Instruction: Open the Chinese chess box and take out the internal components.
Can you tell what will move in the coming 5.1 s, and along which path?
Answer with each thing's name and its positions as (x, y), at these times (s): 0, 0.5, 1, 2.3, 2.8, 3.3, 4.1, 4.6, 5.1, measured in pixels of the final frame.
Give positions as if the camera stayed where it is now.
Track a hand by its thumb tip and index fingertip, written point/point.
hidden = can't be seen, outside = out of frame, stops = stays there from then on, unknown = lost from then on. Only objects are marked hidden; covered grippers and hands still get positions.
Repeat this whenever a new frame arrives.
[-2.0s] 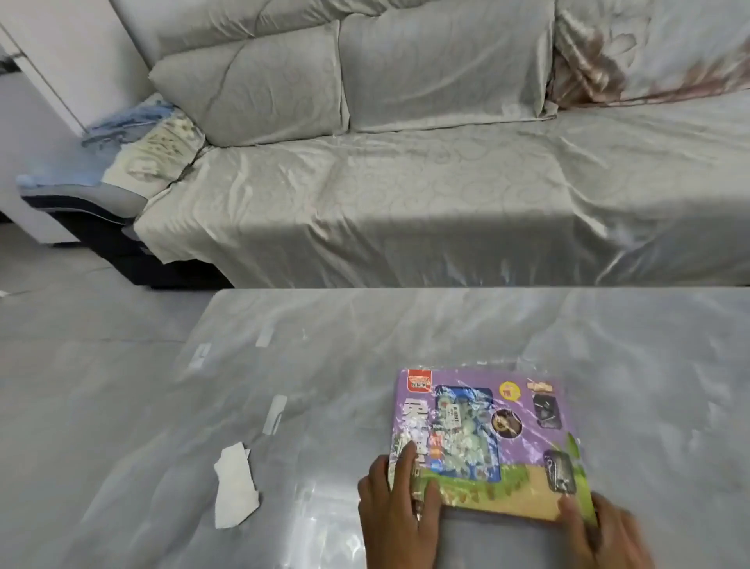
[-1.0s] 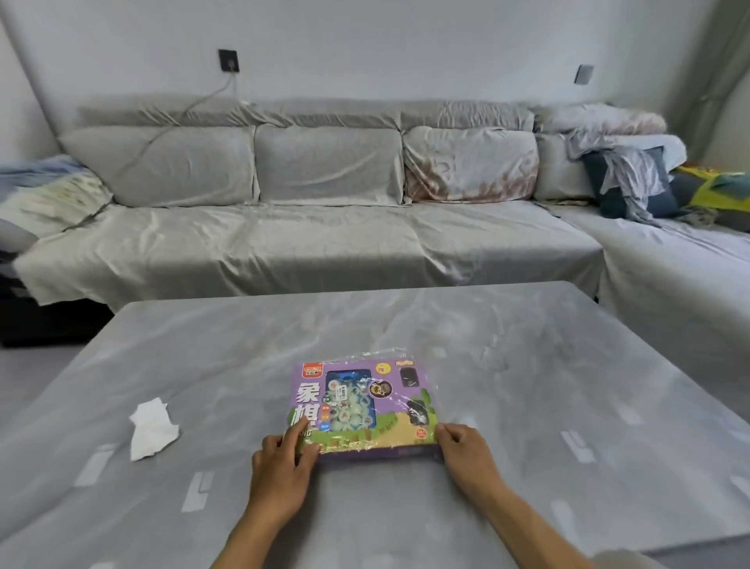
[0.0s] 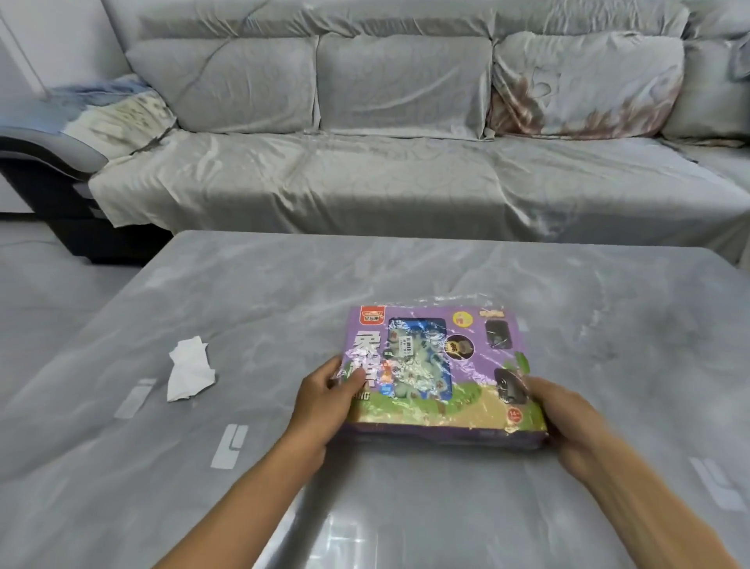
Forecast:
purple Chinese chess cardboard box: (439, 372) (450, 360) (436, 368) (435, 370) (432, 369) (429, 369) (431, 369) (429, 375) (412, 368)
clear plastic wrapper: (439, 365) (371, 345) (295, 321) (248, 264) (230, 274) stops
white tissue: (190, 370) (190, 370) (190, 370) (190, 370) (190, 370) (193, 296) (194, 304) stops
blue plastic case of chess pieces: (418, 359) (429, 345) (415, 354) (417, 359) (414, 358) (411, 356) (410, 357) (402, 362) (517, 380)
metal wire puzzle: (510, 386) (524, 371) (502, 384) (502, 390) (499, 387) (496, 383) (489, 388) (481, 396) (583, 412)
metal wire puzzle: (498, 334) (511, 321) (493, 335) (491, 339) (489, 338) (487, 336) (485, 345) (481, 350) (567, 361)
left hand: (363, 367)/(358, 363) (312, 338)/(310, 336) (251, 303)/(256, 277) (205, 283)/(211, 291) (208, 334)/(203, 317) (195, 280)/(171, 254) (395, 427)/(391, 387) (391, 426)/(379, 391) (367, 417)/(360, 387)
right hand: (504, 375)/(493, 382) (523, 356)/(506, 360) (496, 367)/(487, 382) (368, 437)/(361, 446) unknown

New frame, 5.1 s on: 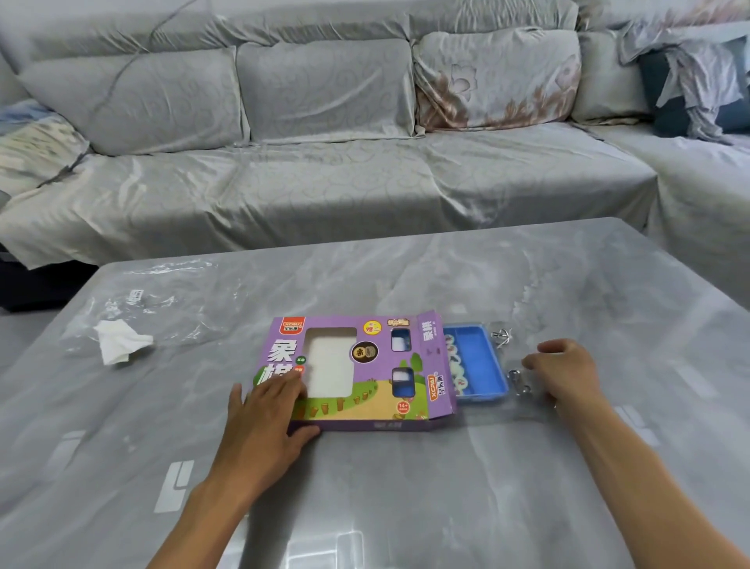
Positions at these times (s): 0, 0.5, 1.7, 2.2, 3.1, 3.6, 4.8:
purple Chinese chess cardboard box: (352, 371) (351, 370) (318, 271) stops
clear plastic packaging tray: (492, 370) (484, 362) (501, 366) (486, 401) (412, 426) (415, 424) (421, 421)
blue plastic case of chess pieces: (459, 364) (462, 363) (481, 350) (469, 384) (403, 410) stops
metal wire puzzle: (519, 382) hidden (555, 382) (548, 440) (488, 439) (491, 425) (338, 450)
metal wire puzzle: (502, 338) (507, 336) (544, 336) (553, 384) (474, 382) (474, 382) (489, 359)
white chessboard paper with red grid: hidden hidden (440, 335) (426, 357) (350, 402) stops
left hand: (318, 426)/(307, 397) (321, 429)/(335, 398) (309, 305)/(305, 276) (316, 418)/(315, 387) (368, 481)/(353, 414) (369, 480)/(353, 415) (348, 422)/(366, 416)
right hand: (524, 359)/(537, 348) (468, 407)/(455, 385) (459, 384)/(445, 360) (434, 443)/(427, 421) (482, 420)/(479, 418) (490, 424)/(483, 423) (476, 360)/(470, 353)

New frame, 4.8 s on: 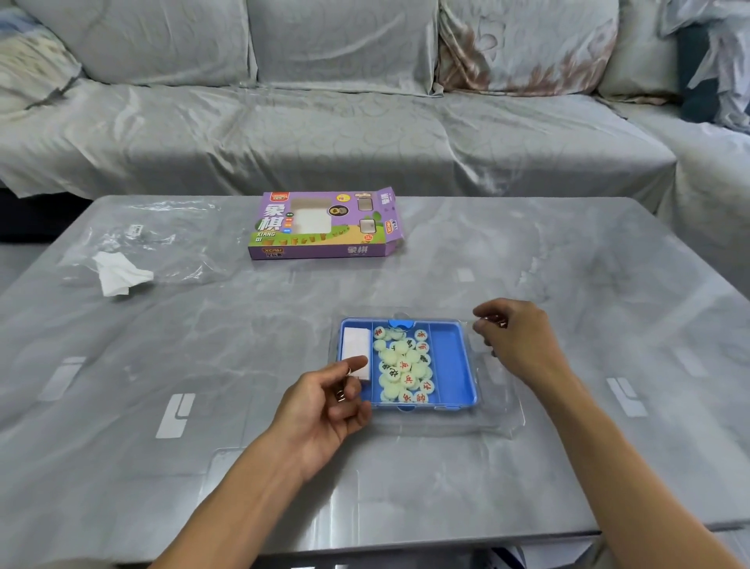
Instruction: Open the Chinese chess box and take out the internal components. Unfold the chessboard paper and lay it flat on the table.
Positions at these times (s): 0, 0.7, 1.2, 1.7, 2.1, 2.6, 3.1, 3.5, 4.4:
blue plastic case of chess pieces: (405, 364) (405, 364) (405, 364) (405, 364) (405, 364) (401, 364) (407, 366) (417, 344) (303, 331)
metal wire puzzle: (341, 392) (325, 391) (185, 310) (157, 310) (158, 317) (161, 328) stops
metal wire puzzle: (495, 320) (327, 375) (186, 299) (167, 299) (184, 302) stops
white chessboard paper with red grid: (356, 352) (356, 352) (356, 352) (356, 352) (356, 352) (356, 352) (356, 352) (369, 325) (314, 288)
left hand: (351, 367)/(369, 364) (332, 349)/(345, 357) (189, 280)/(195, 284) (139, 262)/(163, 274) (170, 287)/(169, 272) (383, 410)/(354, 342) (396, 416)/(355, 331) (399, 414)/(342, 307) (262, 330)/(264, 315)
right hand: (482, 320)/(476, 313) (358, 361)/(332, 342) (368, 375)/(347, 372) (364, 376)/(343, 377) (374, 368)/(354, 365) (408, 336)/(408, 318) (386, 319)/(405, 319) (414, 301)/(420, 291) (420, 400)/(421, 399)

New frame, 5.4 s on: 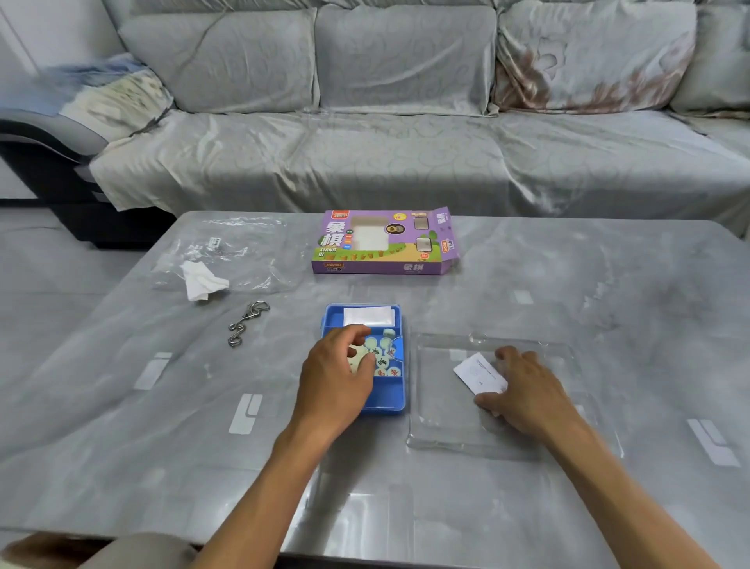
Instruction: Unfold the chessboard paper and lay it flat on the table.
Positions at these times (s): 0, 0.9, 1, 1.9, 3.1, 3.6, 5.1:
clear plastic packaging tray: (506, 395) (506, 395) (506, 395) (499, 394) (527, 244) stops
blue plastic case of chess pieces: (363, 358) (359, 361) (359, 361) (359, 361) (375, 337) (391, 357) (418, 388)
small white instruction leaflet: (480, 375) (339, 324) (251, 305) hidden (204, 323) stops
white chessboard paper with red grid: (368, 317) (368, 317) (368, 317) (368, 317) (368, 317) (418, 325) (466, 380)
left hand: (369, 348)/(367, 325) (309, 320)/(317, 330) (236, 309)/(248, 309) (241, 319)/(243, 318) (422, 360)/(404, 310) (427, 395)/(437, 344) (364, 313)/(360, 298)
right hand: (476, 398)/(492, 363) (411, 391)/(417, 385) (410, 402)/(409, 393) (410, 404)/(418, 386) (515, 266)/(503, 262) (479, 354)/(462, 322) (441, 451)/(430, 441)

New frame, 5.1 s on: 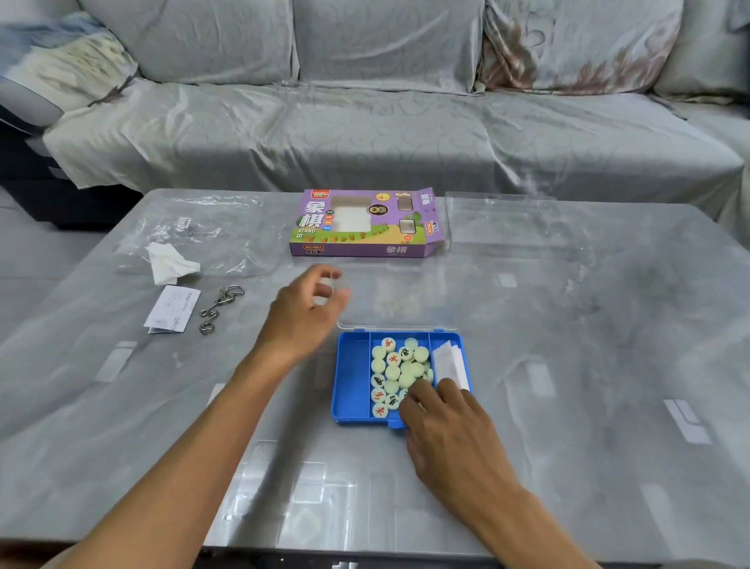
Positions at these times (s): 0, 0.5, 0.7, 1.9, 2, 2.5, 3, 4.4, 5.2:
blue plastic case of chess pieces: (401, 375) (466, 381) (551, 384) (607, 365) stops
white chessboard paper with red grid: (450, 366) (516, 368) (602, 373) (661, 357) (668, 348) (417, 374) (462, 378) (412, 372) (378, 355)
left hand: (344, 297)/(340, 281) (378, 347)/(374, 327) (386, 356)/(379, 337) (379, 379)/(377, 349) (381, 374)/(378, 344) (462, 395)/(433, 309) (461, 368)/(461, 348) (373, 315)/(386, 295) (398, 366)/(391, 331)
right hand: (424, 438)/(412, 429) (492, 447)/(472, 437) (570, 417)/(549, 410) (658, 390)/(648, 384) (673, 375)/(661, 354) (437, 347)/(434, 334) (477, 322)/(484, 294) (451, 357)/(465, 344) (399, 425)/(362, 406)

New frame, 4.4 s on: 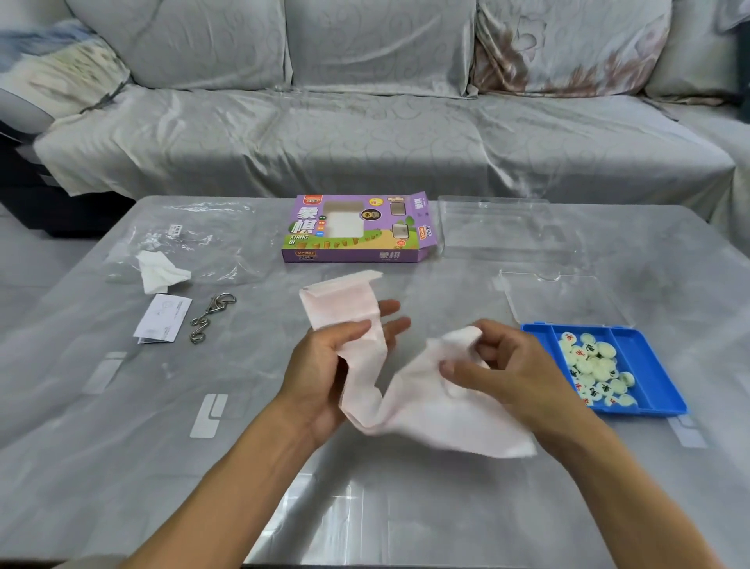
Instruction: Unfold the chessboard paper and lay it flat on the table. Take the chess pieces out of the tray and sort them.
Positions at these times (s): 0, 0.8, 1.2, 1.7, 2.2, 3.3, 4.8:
white chessboard paper with red grid: (404, 381) (369, 364) (402, 391) (397, 360) (362, 372) (357, 377) (353, 384)
left hand: (363, 324)/(376, 303) (389, 375)/(383, 339) (401, 411)/(430, 351) (300, 369)/(302, 377) (268, 393)/(255, 366) (355, 413)/(340, 355) (448, 425)/(435, 378)
right hand: (442, 366)/(457, 352) (390, 436)/(352, 418) (421, 354)/(448, 321) (494, 378)/(500, 390) (461, 370)/(474, 392) (346, 369)/(344, 336) (550, 370)/(548, 356)

